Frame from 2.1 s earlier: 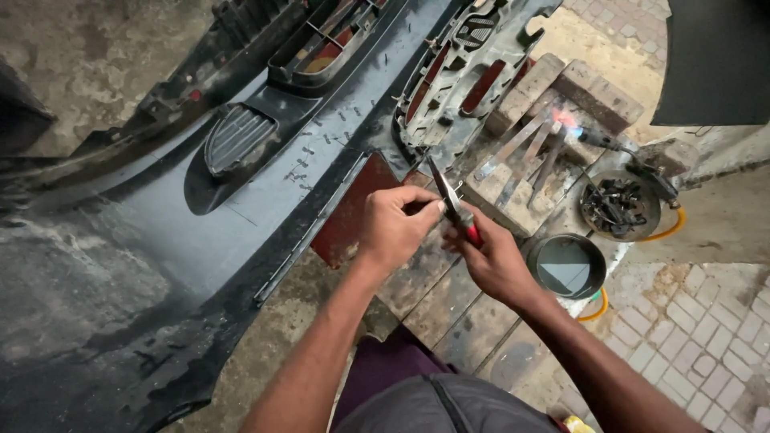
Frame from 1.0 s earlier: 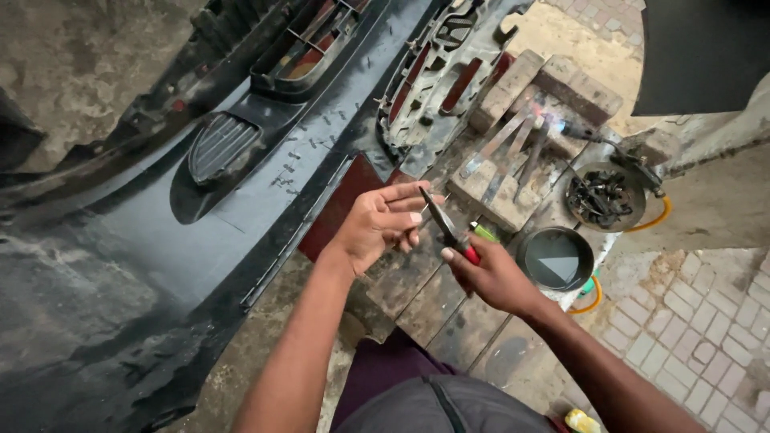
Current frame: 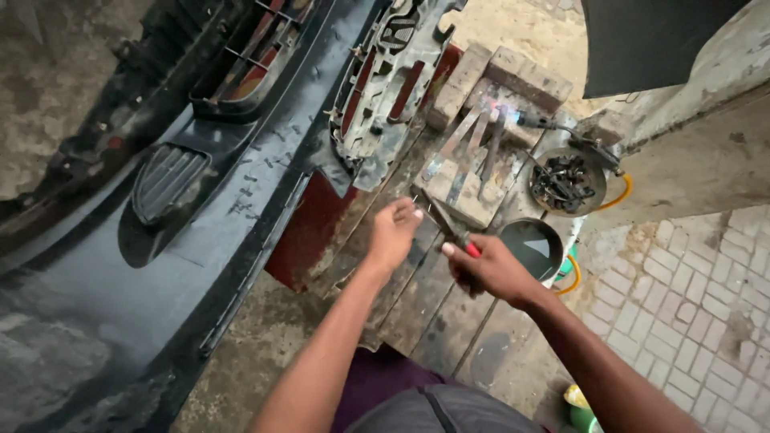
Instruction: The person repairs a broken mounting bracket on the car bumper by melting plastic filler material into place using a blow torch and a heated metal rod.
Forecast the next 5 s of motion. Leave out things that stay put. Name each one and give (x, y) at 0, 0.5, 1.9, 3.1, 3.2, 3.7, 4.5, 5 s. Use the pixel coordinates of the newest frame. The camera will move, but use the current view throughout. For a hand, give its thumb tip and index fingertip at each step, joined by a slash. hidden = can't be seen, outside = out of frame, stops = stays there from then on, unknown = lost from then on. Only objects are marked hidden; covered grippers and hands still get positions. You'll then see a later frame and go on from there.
red-handled needle-nose pliers: (450, 230) (409, 261) (377, 242) (388, 234) (387, 236) (379, 240) (373, 241) (371, 244)
small wire staple piece: (415, 201) (368, 218) (331, 217) (330, 214) (334, 215) (336, 215) (327, 223) (328, 219)
short straight metal wire: (427, 208) (403, 210) stops
left hand: (420, 216)/(410, 205) (369, 228)/(365, 216) (323, 225)/(327, 229) (323, 216)/(326, 218) (329, 217)/(331, 219) (334, 220)/(334, 219) (315, 227)/(320, 227) (314, 230)/(320, 227)
right hand: (444, 249)/(455, 270) (423, 257)/(395, 289) (366, 271)/(376, 252) (385, 268)/(378, 225) (391, 266)/(384, 213) (371, 264)/(371, 220) (360, 266)/(358, 221) (365, 265)/(356, 234)

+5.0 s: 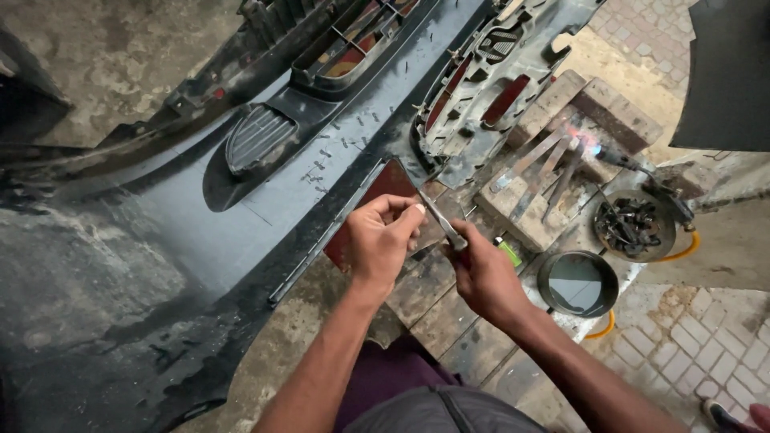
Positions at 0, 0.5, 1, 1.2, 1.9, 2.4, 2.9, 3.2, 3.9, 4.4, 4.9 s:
red-handled needle-nose pliers: (454, 237) (454, 232) (450, 231) (446, 231) (425, 243) (418, 249) (433, 247) (434, 254) (433, 270) (436, 279) (433, 282)
small wire staple piece: (425, 203) (424, 203) (423, 202) (420, 204) (390, 198) (384, 203) (388, 206) (386, 218) (386, 236) (392, 245) (392, 250)
left hand: (420, 210)/(423, 208) (421, 208)/(425, 208) (422, 214)/(428, 218) (418, 215)/(424, 216) (377, 202)/(381, 200) (381, 207)/(382, 206) (387, 220)/(381, 197) (395, 231)/(390, 209) (392, 244)/(391, 229) (397, 249)/(393, 234) (396, 255)/(392, 240)
right hand: (443, 256)/(441, 225) (451, 238)/(450, 215) (450, 239)/(449, 217) (445, 239)/(445, 218) (419, 266)/(420, 233) (408, 268)/(413, 244) (424, 273)/(420, 243) (427, 281)/(417, 251) (424, 290)/(417, 278) (421, 301)/(416, 292) (420, 304)/(421, 300)

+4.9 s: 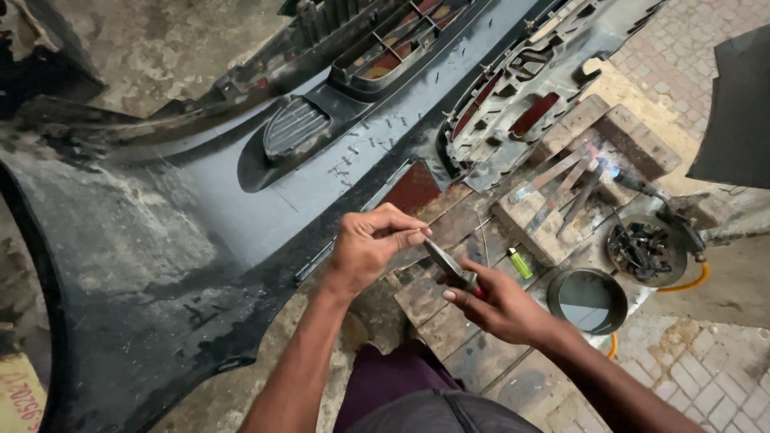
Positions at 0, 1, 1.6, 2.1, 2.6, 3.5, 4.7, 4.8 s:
red-handled needle-nose pliers: (458, 273) (452, 281) (531, 270) (629, 189) (634, 189) stops
small wire staple piece: (423, 237) (400, 252) (533, 196) (605, 165) (605, 169) (614, 172) stops
left hand: (429, 241)/(427, 226) (405, 262)/(405, 251) (329, 260)/(345, 268) (297, 274)/(328, 272) (302, 273)/(325, 272) (310, 273)/(326, 275) stops
right hand: (445, 292)/(445, 289) (444, 306)/(439, 282) (518, 282)/(529, 262) (620, 204)/(646, 201) (638, 200)/(643, 203) (644, 178)/(660, 206) (642, 177)/(651, 206) (639, 179)/(652, 207)

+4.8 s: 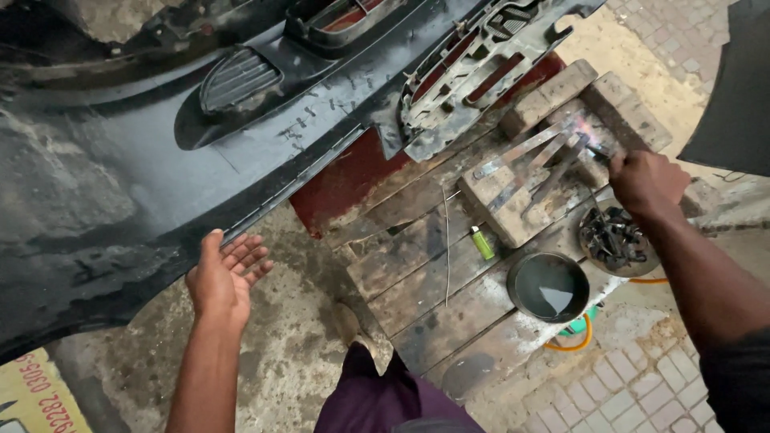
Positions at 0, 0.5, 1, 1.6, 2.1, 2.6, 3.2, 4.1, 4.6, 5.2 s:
left hand: (223, 234)/(246, 237) (222, 234)/(246, 237) (199, 232)/(235, 238) (208, 238)/(231, 243) (207, 237)/(229, 242) (223, 255)/(196, 229) (218, 251)/(210, 230) (218, 254)/(205, 240) (222, 254)/(207, 242) (203, 263)/(186, 244)
right hand: (613, 155)/(623, 186) (614, 151)/(624, 185) (614, 154)/(633, 172) (614, 152)/(622, 174) (615, 151)/(623, 183) (615, 155)/(627, 180) (616, 158)/(625, 186) (613, 156)/(619, 179) (615, 157)/(623, 181) (617, 157)/(626, 180)

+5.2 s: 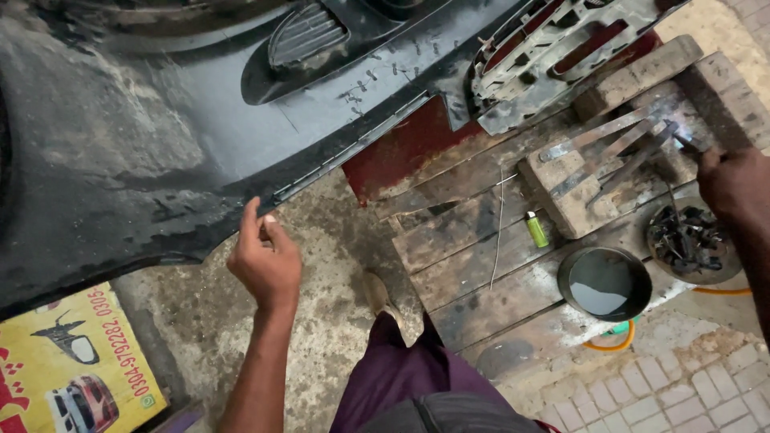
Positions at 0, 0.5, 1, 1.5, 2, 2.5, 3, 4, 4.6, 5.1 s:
red-handled needle-nose pliers: (698, 152) (695, 153) (695, 151) (700, 155) (707, 154) (706, 154) (710, 163) (722, 147) (720, 144) (730, 142)
left hand: (267, 219)/(253, 198) (273, 210)/(268, 188) (276, 209)/(272, 192) stops
right hand: (710, 151)/(714, 177) (710, 149)/(711, 177) (712, 150)/(716, 180) (711, 154)/(722, 190) (711, 147)/(718, 179) (715, 136)/(727, 176) (735, 148)/(715, 166) (727, 167)/(727, 158) (727, 161)/(729, 159) (753, 162)/(748, 159)

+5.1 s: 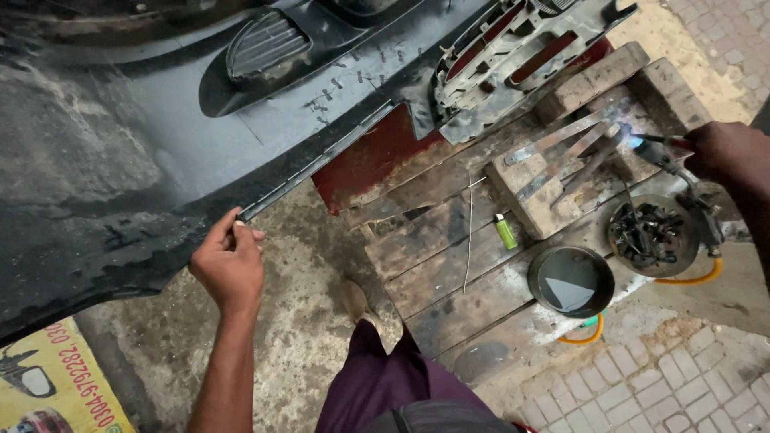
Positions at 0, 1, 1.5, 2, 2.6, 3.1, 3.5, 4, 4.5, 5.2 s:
red-handled needle-nose pliers: (676, 142) (674, 143) (680, 144) (672, 146) (660, 156) (658, 160) (650, 165) (640, 169) (654, 165) (653, 161)
right hand: (697, 161)/(693, 158) (705, 163)/(678, 146) (696, 162)/(682, 151) (664, 142)/(684, 166) (656, 181)/(665, 179) (662, 192)/(674, 186) (653, 196)/(656, 189) (631, 197)/(639, 188) (651, 159)/(656, 192) (681, 163)/(695, 160)

